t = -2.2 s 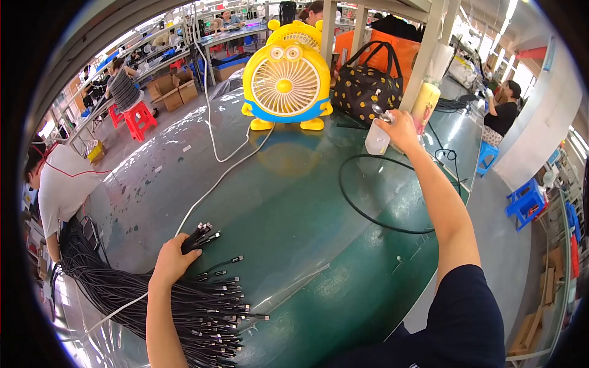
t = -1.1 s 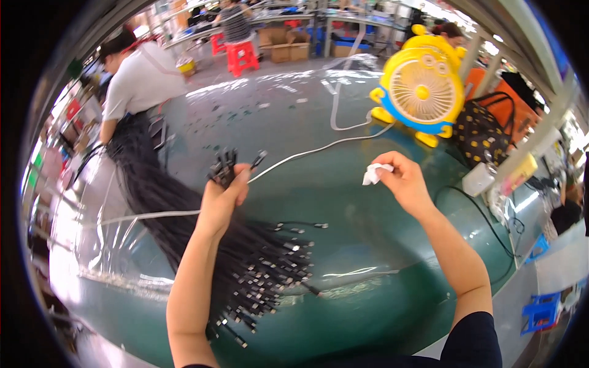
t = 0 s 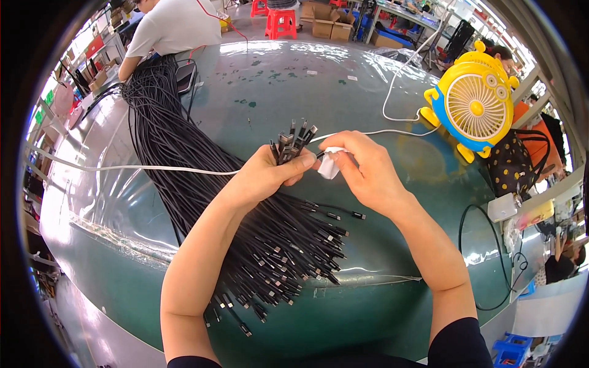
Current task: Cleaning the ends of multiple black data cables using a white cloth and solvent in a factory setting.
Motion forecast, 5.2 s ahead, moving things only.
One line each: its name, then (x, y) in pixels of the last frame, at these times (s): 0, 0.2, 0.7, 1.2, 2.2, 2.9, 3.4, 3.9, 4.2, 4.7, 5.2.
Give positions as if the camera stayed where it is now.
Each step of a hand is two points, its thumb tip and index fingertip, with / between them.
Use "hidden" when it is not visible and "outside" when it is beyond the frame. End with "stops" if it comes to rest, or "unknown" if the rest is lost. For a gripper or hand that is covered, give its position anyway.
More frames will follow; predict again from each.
white cloth: (329, 163) (339, 167) (340, 176) (335, 172) (331, 170) (342, 165) (332, 168) (341, 176) (335, 175) (341, 166) (336, 171)
bunch of black data cables: (292, 147) (296, 147) (304, 153) (308, 156) (295, 148) (304, 152) (297, 150) (298, 150) (309, 157) (301, 153) (299, 153)
left hand: (313, 159)/(308, 167) (313, 163)/(308, 162) (319, 169)/(313, 168) (323, 172)/(316, 172) (315, 164)/(311, 161) (319, 165)/(314, 173) (315, 155)/(312, 176) (320, 168)/(314, 165) (328, 174)/(319, 171) (320, 163)/(314, 179) (321, 158)/(316, 180)
right hand: (333, 152)/(333, 142) (338, 158)/(338, 147) (336, 165)/(338, 162) (339, 163)/(336, 160) (334, 165)/(333, 164) (349, 157)/(340, 148) (335, 157)/(331, 157) (342, 169)/(336, 153) (337, 163)/(333, 161) (350, 165)/(338, 142) (339, 168)/(336, 158)

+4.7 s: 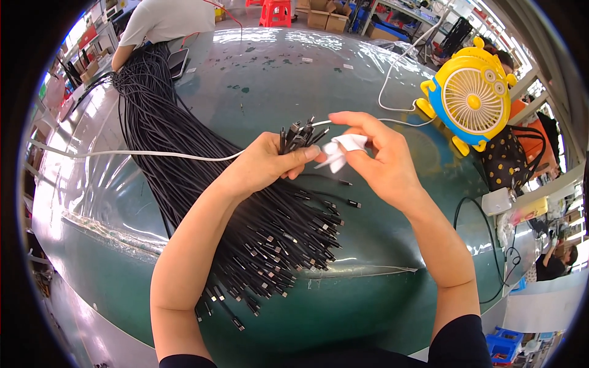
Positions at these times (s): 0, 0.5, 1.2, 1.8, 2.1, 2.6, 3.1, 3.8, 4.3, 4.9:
white cloth: (340, 152) (334, 156) (333, 160) (350, 165) (328, 153) (332, 163) (330, 166) (333, 168) (336, 148) (344, 162)
bunch of black data cables: (298, 137) (296, 137) (305, 140) (289, 125) (303, 144) (295, 140) (309, 145) (302, 138) (304, 141) (298, 138)
left hand: (317, 148)/(311, 164) (319, 143)/(313, 165) (324, 155)/(319, 155) (313, 139)/(311, 146) (320, 154)/(314, 162) (318, 156)/(312, 172) (322, 162)/(314, 161) (319, 151)/(317, 155) (322, 147)/(317, 165) (320, 148)/(315, 158)
right hand: (349, 151)/(337, 126) (337, 153)/(335, 143) (336, 155)/(331, 147) (351, 161)/(343, 150) (328, 147)/(323, 140) (333, 157)/(326, 155) (337, 155)/(330, 146) (337, 158)/(332, 153) (342, 142)/(332, 134) (346, 152)/(339, 143)

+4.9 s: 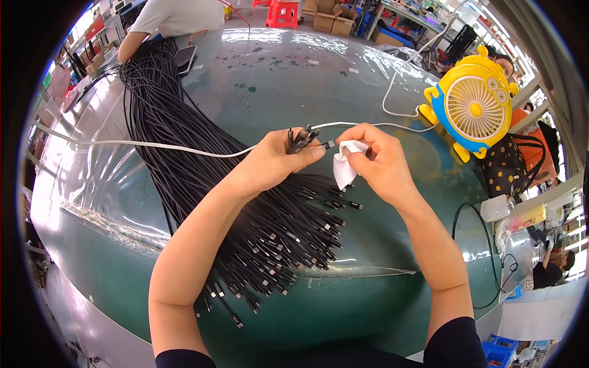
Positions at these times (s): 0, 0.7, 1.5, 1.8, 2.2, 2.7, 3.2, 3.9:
white cloth: (346, 164) (341, 174) (333, 159) (331, 163) (333, 160) (334, 172) (334, 172) (329, 164)
left hand: (324, 149)/(318, 158) (315, 140)/(314, 146) (322, 155)/(301, 173) (320, 164)/(295, 179) (323, 152)/(310, 166) (324, 166)/(313, 167) (323, 163)/(315, 162) (318, 147)/(306, 167)
right hand: (348, 153)/(342, 145) (344, 167)/(339, 158) (338, 144)/(330, 133) (336, 147)/(333, 143) (340, 155)/(336, 146) (335, 157)/(334, 158) (340, 161)/(334, 159) (336, 141)/(332, 142)

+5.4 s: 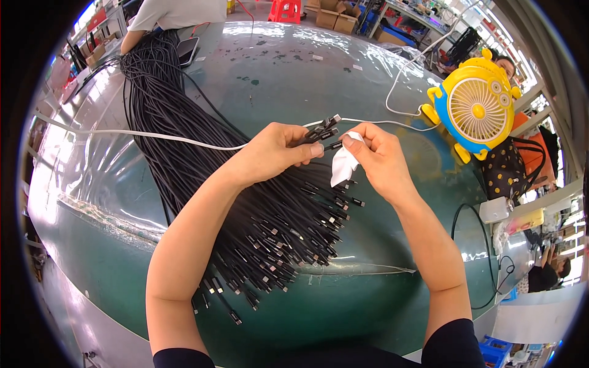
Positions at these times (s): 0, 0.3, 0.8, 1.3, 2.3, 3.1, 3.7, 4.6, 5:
white cloth: (344, 161) (340, 162) (338, 155) (334, 162) (336, 169) (337, 170) (339, 158) (340, 174) (348, 172)
bunch of black data cables: (319, 132) (318, 129) (320, 127) (316, 130) (312, 126) (310, 117) (320, 142) (321, 145) (306, 135)
left hand: (320, 150)/(313, 156) (319, 148)/(315, 153) (320, 144)/(319, 151) (324, 144)/(311, 163) (324, 139)/(318, 162) (320, 132)/(325, 141) (324, 153)/(314, 167) (332, 159)/(320, 162) (326, 144)/(314, 168)
right hand: (344, 139)/(343, 142) (343, 140)/(341, 144) (345, 139)/(345, 132) (337, 136)/(338, 142) (341, 148)/(335, 144) (346, 153)/(339, 150) (347, 133)/(342, 130) (348, 151)/(344, 149) (360, 156)/(346, 135)

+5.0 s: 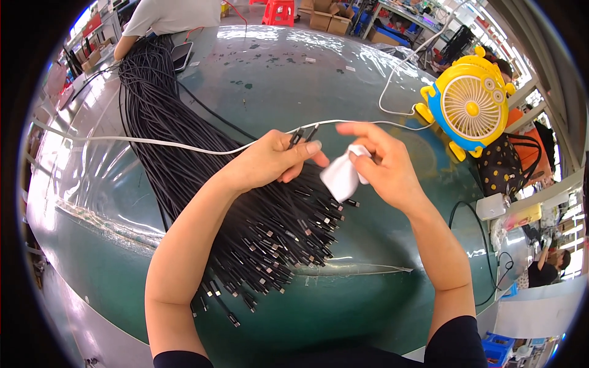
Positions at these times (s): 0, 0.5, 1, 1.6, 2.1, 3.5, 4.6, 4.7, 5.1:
white cloth: (342, 174) (323, 162) (333, 167) (337, 168) (345, 182) (330, 167) (330, 152) (329, 154) (387, 171)
bunch of black data cables: (300, 138) (286, 134) (301, 146) (298, 142) (292, 120) (304, 151) (302, 151) (303, 152) (311, 172)
left hand: (320, 146)/(309, 170) (312, 138)/(306, 159) (321, 151)/(315, 158) (316, 157)/(315, 163) (312, 137)/(314, 145) (324, 153)/(318, 160) (315, 147)/(312, 155) (315, 149)/(311, 156) (315, 159)/(316, 154)
right hand: (354, 157)/(340, 137) (335, 145)/(326, 137) (343, 149)/(338, 137) (346, 154)/(338, 148) (355, 164)/(345, 159) (343, 152)/(335, 143) (336, 137)/(334, 139) (337, 137)/(336, 140) (402, 159)/(394, 158)

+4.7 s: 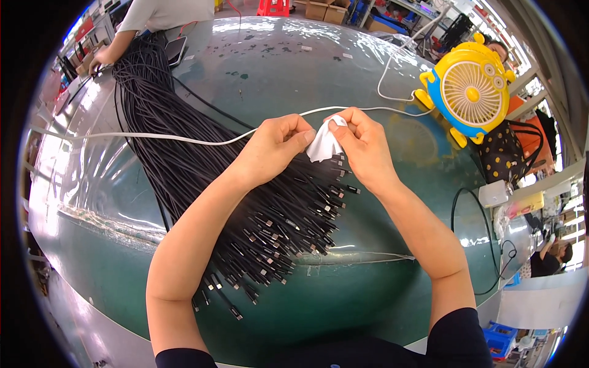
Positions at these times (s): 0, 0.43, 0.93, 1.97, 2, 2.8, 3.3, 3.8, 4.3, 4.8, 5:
white cloth: (326, 141) (385, 157) (445, 207) (325, 177) (324, 177) (336, 166) (473, 231) (483, 241) stops
bunch of black data cables: (296, 138) (306, 158) (347, 170) (330, 149) (329, 149) (349, 157) (465, 248) stops
long looped black cable: (457, 192) (457, 192) (457, 192) (457, 192) (457, 192) (457, 192) (457, 192) (457, 192) (468, 228) (450, 230) (445, 228)
short thin knotted black cord: (509, 251) (509, 251) (509, 251) (509, 251) (509, 251) (509, 251) (509, 251) (509, 251) (506, 247) (498, 246) (495, 246)
left hand: (311, 136)/(308, 144) (311, 147)/(312, 142) (313, 160)/(311, 157) (319, 165)/(314, 168) (319, 166)/(315, 168) (318, 164)/(314, 167) (322, 160)/(318, 165) (396, 217)/(392, 216) (441, 268)/(453, 262) (446, 260)/(448, 257) (448, 256)/(450, 252)
right hand: (333, 124)/(331, 126) (400, 144)/(391, 143) (455, 194)/(449, 190) (333, 164)/(329, 146) (332, 164)/(327, 148) (346, 150)/(340, 138) (487, 229)/(482, 225) (503, 252)/(509, 243) (498, 262)/(497, 270) (487, 269)/(488, 272) (483, 276)/(486, 277)

